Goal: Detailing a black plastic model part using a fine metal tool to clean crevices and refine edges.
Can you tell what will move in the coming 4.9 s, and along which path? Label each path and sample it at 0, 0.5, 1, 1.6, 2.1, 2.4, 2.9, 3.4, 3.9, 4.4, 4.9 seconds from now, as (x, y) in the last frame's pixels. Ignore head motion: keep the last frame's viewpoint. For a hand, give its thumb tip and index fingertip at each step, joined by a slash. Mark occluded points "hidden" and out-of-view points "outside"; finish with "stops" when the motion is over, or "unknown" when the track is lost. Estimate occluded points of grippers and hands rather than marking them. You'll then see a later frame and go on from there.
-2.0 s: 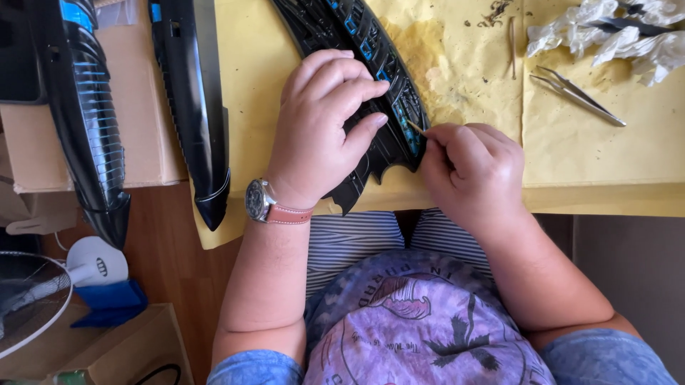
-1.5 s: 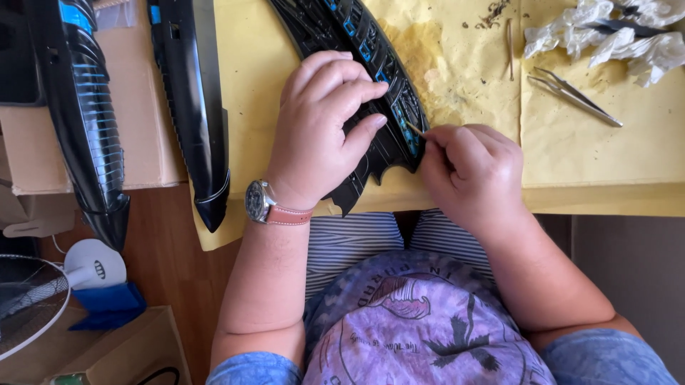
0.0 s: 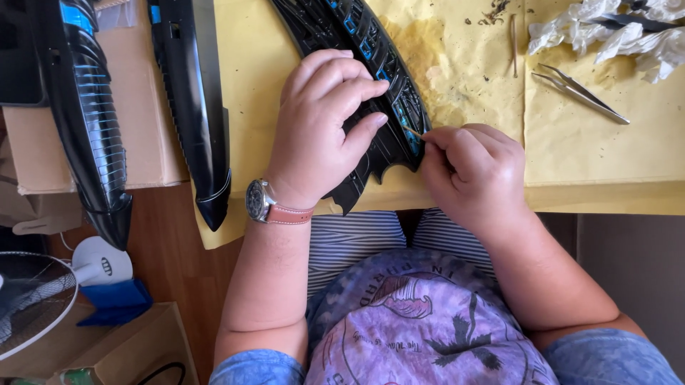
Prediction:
left hand: (386, 110)/(383, 86) (386, 110)/(384, 87) (386, 111)/(384, 87) (386, 110)/(384, 86) (386, 111)/(384, 87) (386, 110)/(384, 87) (407, 137)/(386, 86) stops

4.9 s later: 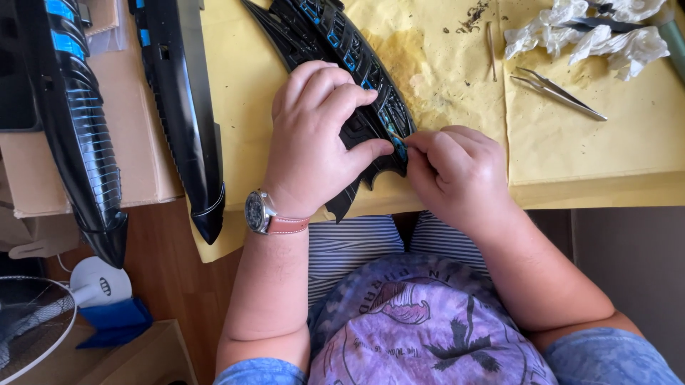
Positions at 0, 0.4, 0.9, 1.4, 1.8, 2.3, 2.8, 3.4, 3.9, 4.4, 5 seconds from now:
thin wooden pick: (401, 139) (402, 134) (400, 138) (404, 128) (402, 135) (398, 135) (401, 134) (402, 134) (400, 136) (448, 103) (520, 106)
black wing-shaped model part with blue details: (346, 90) (344, 91) (345, 88) (348, 86) (347, 88) (345, 90) (344, 88) (343, 88) (340, 87) (327, 75) (345, 77)
left hand: (393, 145)/(369, 97) (393, 145)/(369, 99) (392, 146)/(368, 99) (391, 147)/(368, 99) (392, 147)/(368, 98) (392, 146)/(367, 99) (392, 146)/(368, 98) (392, 144)/(369, 98) (391, 144)/(367, 97) (378, 143)/(357, 92) (355, 132)/(349, 115)
right hand: (419, 139)/(415, 140) (420, 138)/(415, 140) (417, 142)/(412, 142) (419, 139)/(414, 140) (419, 141)/(412, 141) (419, 138)/(410, 138) (420, 140)/(411, 140) (423, 139)/(414, 140) (418, 140)/(410, 138) (443, 115)/(442, 98) (543, 98)/(519, 101)

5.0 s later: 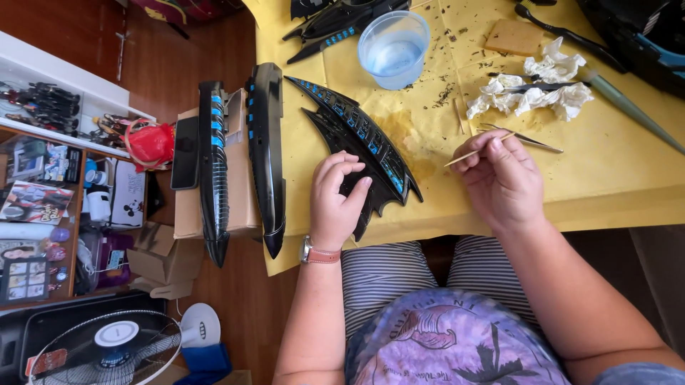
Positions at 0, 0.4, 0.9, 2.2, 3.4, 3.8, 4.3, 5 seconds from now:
thin wooden pick: (478, 150) (476, 156) (468, 163) (389, 173) (398, 181) (401, 179) (408, 183) (408, 181)
black wing-shaped model part with blue details: (359, 144) (359, 144) (354, 138) (348, 137) stops
left hand: (368, 178)/(363, 167) (369, 175)/(364, 166) (371, 175)/(366, 162) (388, 183)/(379, 153) stops
right hand: (493, 143)/(477, 147) (489, 146)/(473, 150) (479, 154)/(465, 158) (398, 178)/(392, 175) (405, 181)/(397, 180) (410, 181)/(400, 181) (412, 180)/(400, 180) (416, 179)/(401, 180)

